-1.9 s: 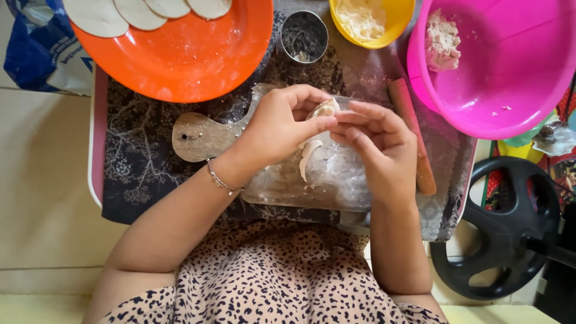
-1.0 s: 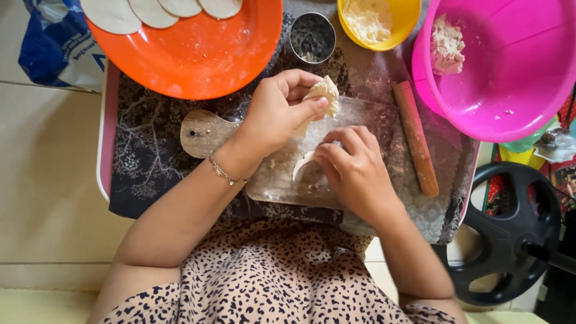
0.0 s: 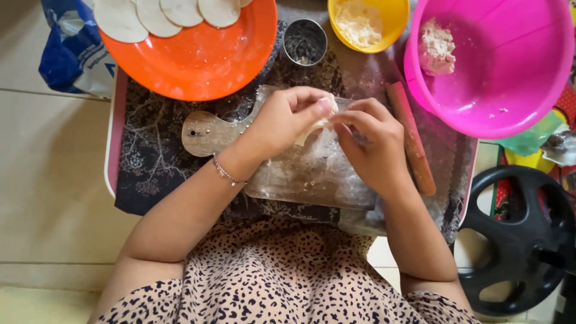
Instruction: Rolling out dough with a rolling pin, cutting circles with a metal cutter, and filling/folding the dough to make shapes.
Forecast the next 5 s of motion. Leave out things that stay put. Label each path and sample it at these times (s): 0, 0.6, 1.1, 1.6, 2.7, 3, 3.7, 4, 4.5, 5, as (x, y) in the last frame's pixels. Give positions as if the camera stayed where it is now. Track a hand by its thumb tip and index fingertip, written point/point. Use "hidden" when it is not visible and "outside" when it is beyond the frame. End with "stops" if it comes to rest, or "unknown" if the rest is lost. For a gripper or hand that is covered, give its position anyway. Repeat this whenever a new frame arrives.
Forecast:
small lump of white dough: (324, 113) (333, 111) (328, 111) hidden (364, 131) (367, 124) (383, 118) (359, 110) (366, 111) (383, 114)
left hand: (327, 105)/(328, 97) (332, 116)/(328, 103) (327, 108)/(330, 111) (329, 116)/(350, 124) (364, 146)/(366, 136) (362, 154)/(361, 133) (353, 151)/(350, 128) (344, 136)/(342, 115) (333, 110)/(330, 97) (330, 106)/(329, 97)
right hand: (337, 125)/(332, 122) (337, 126)/(345, 106) (316, 138)/(342, 107) (360, 106)/(346, 115) (375, 99)/(351, 103) (380, 99)/(362, 94) (421, 87)/(383, 129) (367, 108)/(359, 80) (382, 91)/(365, 110) (422, 83)/(379, 121)

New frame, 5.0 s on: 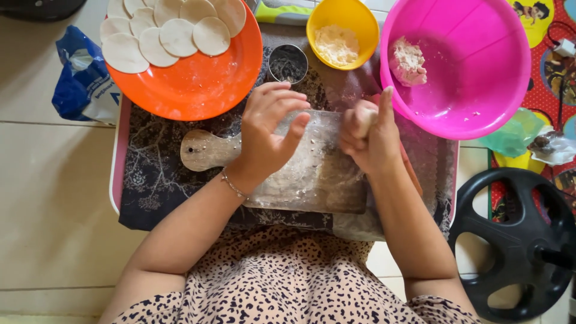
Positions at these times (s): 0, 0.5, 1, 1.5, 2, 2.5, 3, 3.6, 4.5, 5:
small lump of white dough: (364, 121) (350, 121) (371, 117) (361, 118) (366, 129) (348, 118) (350, 114) (343, 110) (347, 115) (349, 118)
left hand: (309, 115)/(309, 108) (263, 81)/(274, 77) (268, 83)/(280, 78) (266, 83)/(279, 77) (265, 82)/(280, 77) (262, 84)/(277, 78) (297, 107)/(305, 113) (281, 95)/(296, 106) stops
right hand: (395, 90)/(361, 128) (357, 103)/(341, 103) (394, 91)/(374, 135) (384, 89)/(349, 102) (408, 91)/(365, 128) (349, 116)/(335, 99) (349, 96)/(344, 96) (347, 99)/(336, 92) (354, 116)/(345, 98) (350, 100)/(338, 103)

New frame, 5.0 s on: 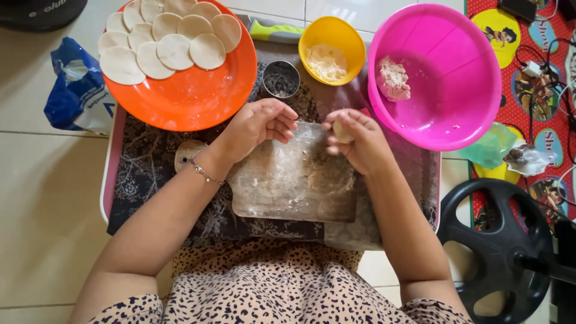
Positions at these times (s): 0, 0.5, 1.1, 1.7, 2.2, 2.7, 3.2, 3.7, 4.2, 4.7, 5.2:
small lump of white dough: (342, 130) (350, 129) (359, 127) (359, 127) (361, 128) (362, 128) (362, 129) (363, 129) (360, 132) (322, 137) (307, 133)
left hand: (278, 104)/(293, 114) (277, 105)/(293, 115) (276, 102)/(292, 113) (312, 141)/(320, 147) (279, 100)/(298, 104) (285, 109)/(300, 115) (270, 205)/(253, 174) (252, 190)/(248, 171) (247, 170)/(250, 172) (312, 149)/(311, 138) (302, 143)/(305, 125)
right hand: (343, 113)/(332, 116) (382, 98)/(364, 139) (376, 95)/(356, 129) (378, 95)/(358, 125) (370, 100)/(356, 125) (345, 114)/(331, 118) (382, 100)/(367, 138) (377, 98)/(363, 137) (376, 99)/(360, 134) (355, 109)/(313, 117) (362, 112)/(324, 100)

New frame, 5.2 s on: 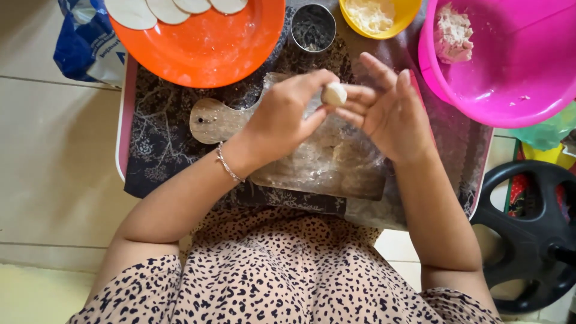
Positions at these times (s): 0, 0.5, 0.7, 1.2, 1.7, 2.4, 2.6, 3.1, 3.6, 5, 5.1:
small lump of white dough: (334, 95) (324, 96) (325, 101) (334, 121) (335, 137) hidden hidden hidden hidden (341, 102) (341, 99)
left hand: (326, 106)/(333, 86) (316, 103)/(330, 85) (319, 98)/(333, 81) (331, 124)/(328, 109) (319, 93)/(322, 85) (317, 91)/(320, 82) (317, 89)/(318, 82) (311, 86)/(312, 76) (310, 88)/(311, 80) (328, 106)/(326, 91) (329, 105)/(327, 89)
right hand: (406, 73)/(359, 55) (357, 104)/(362, 104) (343, 126)/(350, 119) (337, 131)/(340, 104) (337, 149)/(334, 132) (326, 171)/(327, 144) (302, 188)/(325, 142) (331, 161)/(347, 124) (322, 151)/(325, 116) (351, 93)/(350, 82) (354, 91)/(351, 79)

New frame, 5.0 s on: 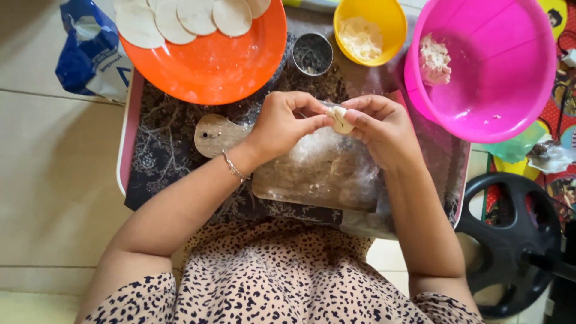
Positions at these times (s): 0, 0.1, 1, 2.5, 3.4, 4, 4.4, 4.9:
small lump of white dough: (340, 120) (340, 117) (339, 125) (337, 120) (337, 119) (344, 114) (349, 111) (353, 107)
left hand: (329, 123)/(327, 109) (331, 122)/(329, 107) (334, 117)/(336, 113) (332, 123)/(336, 104) (332, 125)/(334, 114) (321, 108)/(321, 95) (317, 99)/(318, 100) (316, 97)/(316, 97)
right hand: (349, 111)/(347, 101) (352, 109)/(348, 98) (344, 113)/(340, 108) (344, 114)/(340, 104) (336, 120)/(331, 108) (352, 108)/(345, 107) (411, 81)/(375, 123) (358, 95)/(353, 88)

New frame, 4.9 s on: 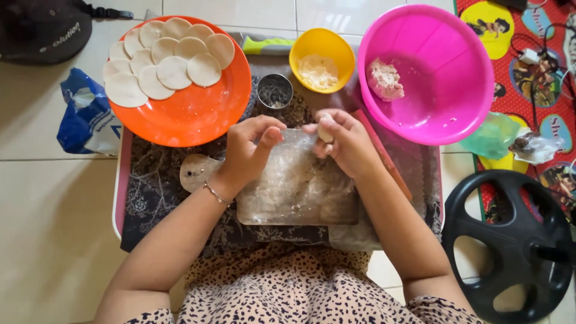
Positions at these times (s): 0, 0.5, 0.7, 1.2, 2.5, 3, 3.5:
small lump of white dough: (325, 131) (345, 135) hidden hidden (349, 132) (333, 133) (318, 135)
right hand: (326, 120)/(322, 115) (366, 102)/(344, 142) (386, 105)/(358, 146) (338, 117)/(331, 126) (352, 110)/(339, 122) (377, 107)/(355, 147) (323, 137)/(317, 120)

